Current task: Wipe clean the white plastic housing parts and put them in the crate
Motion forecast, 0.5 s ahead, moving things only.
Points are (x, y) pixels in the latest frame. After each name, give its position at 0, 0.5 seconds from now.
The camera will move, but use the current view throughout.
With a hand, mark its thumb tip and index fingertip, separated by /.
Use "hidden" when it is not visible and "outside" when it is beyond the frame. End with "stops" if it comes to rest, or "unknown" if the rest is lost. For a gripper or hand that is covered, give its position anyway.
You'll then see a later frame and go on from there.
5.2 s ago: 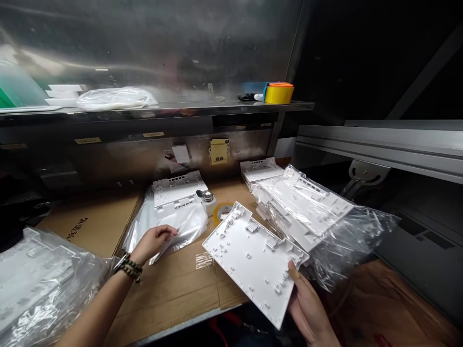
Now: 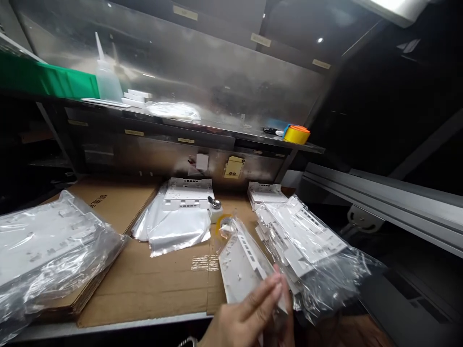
white plastic housing panel: (247, 272) (295, 226)
clear plastic film sheet: (252, 255) (298, 224)
left hand: (258, 332)/(280, 295) (266, 279)/(261, 250)
right hand: (268, 306)/(269, 276) (329, 266)/(313, 245)

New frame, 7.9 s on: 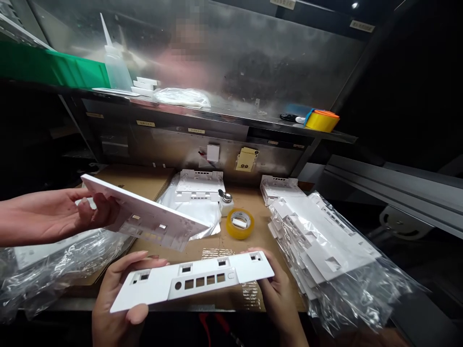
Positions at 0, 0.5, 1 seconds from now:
white plastic housing panel: (194, 280) (212, 287) (231, 284)
left hand: (145, 304)/(143, 255) (157, 324)/(153, 255) (132, 277)/(159, 254)
right hand: (255, 265)/(250, 251) (264, 274)/(258, 256) (278, 287)/(275, 265)

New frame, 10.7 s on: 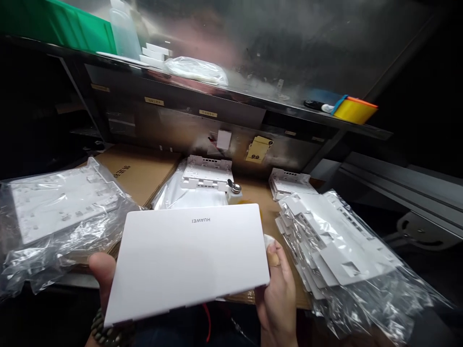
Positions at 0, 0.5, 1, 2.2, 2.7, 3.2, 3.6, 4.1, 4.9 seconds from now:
white plastic housing panel: (190, 260) (194, 269) (188, 273) (201, 268) (201, 268) (201, 253) (196, 251) stops
small white wiping cloth: (269, 242) (271, 248) (254, 259) hidden hidden (289, 243) (272, 248) (254, 246) (273, 230)
right hand: (270, 243)/(262, 237) (277, 250)/(269, 243) (254, 269)/(252, 259) unknown

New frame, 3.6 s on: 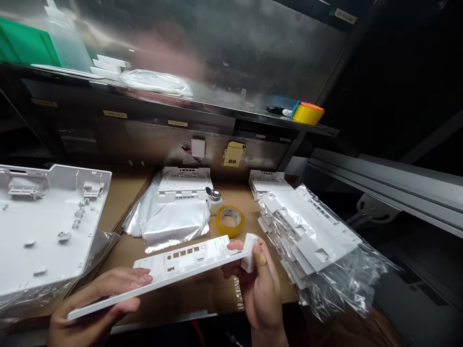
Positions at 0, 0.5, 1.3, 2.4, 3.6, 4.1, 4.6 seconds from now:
white plastic housing panel: (170, 272) (171, 270) (171, 268) (166, 247) (141, 280) (149, 290) (158, 300)
small white wiping cloth: (250, 252) (232, 253) (250, 233) (136, 322) (223, 260) (233, 245) (226, 229)
right hand: (258, 244)/(242, 243) (227, 254)/(229, 246) (248, 240)/(248, 232) (151, 319)/(135, 319) (230, 261)/(224, 254) (235, 252)/(229, 244) (234, 233)/(232, 224)

